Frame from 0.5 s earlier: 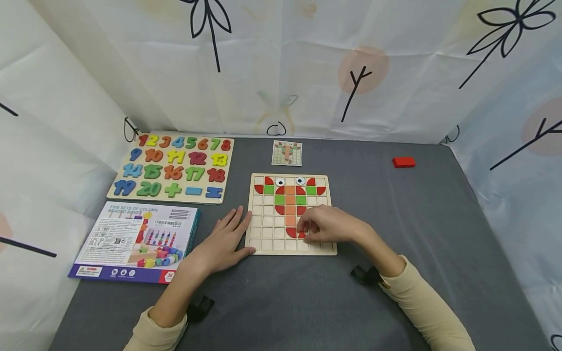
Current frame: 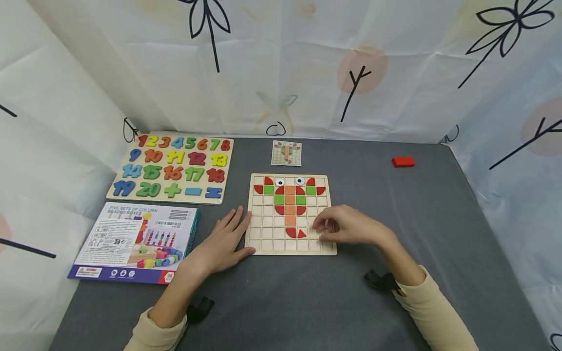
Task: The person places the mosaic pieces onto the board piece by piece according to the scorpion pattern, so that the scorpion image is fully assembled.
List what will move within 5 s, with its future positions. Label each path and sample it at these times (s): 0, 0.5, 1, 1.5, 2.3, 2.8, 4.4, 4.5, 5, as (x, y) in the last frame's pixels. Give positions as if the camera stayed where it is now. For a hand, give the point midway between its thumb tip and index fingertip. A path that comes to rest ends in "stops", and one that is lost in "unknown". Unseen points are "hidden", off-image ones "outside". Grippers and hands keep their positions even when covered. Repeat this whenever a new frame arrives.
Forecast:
small red triangular mosaic piece: hidden hidden (369, 229) (369, 227) (366, 226) (366, 227) (304, 233) stops
right hand: (317, 236) (355, 237) (367, 234) (366, 231) (362, 231) (360, 230) (299, 238) stops

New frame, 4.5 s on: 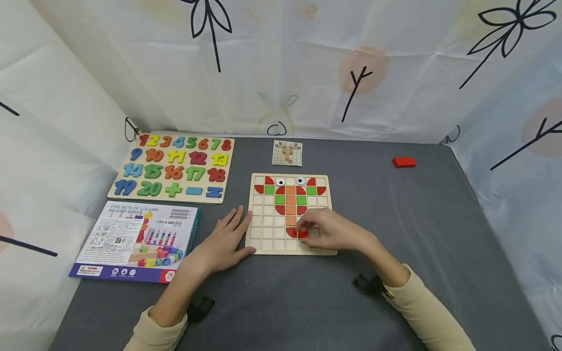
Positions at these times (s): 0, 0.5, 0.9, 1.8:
small red triangular mosaic piece: (303, 233) (304, 236) (304, 236) (303, 244)

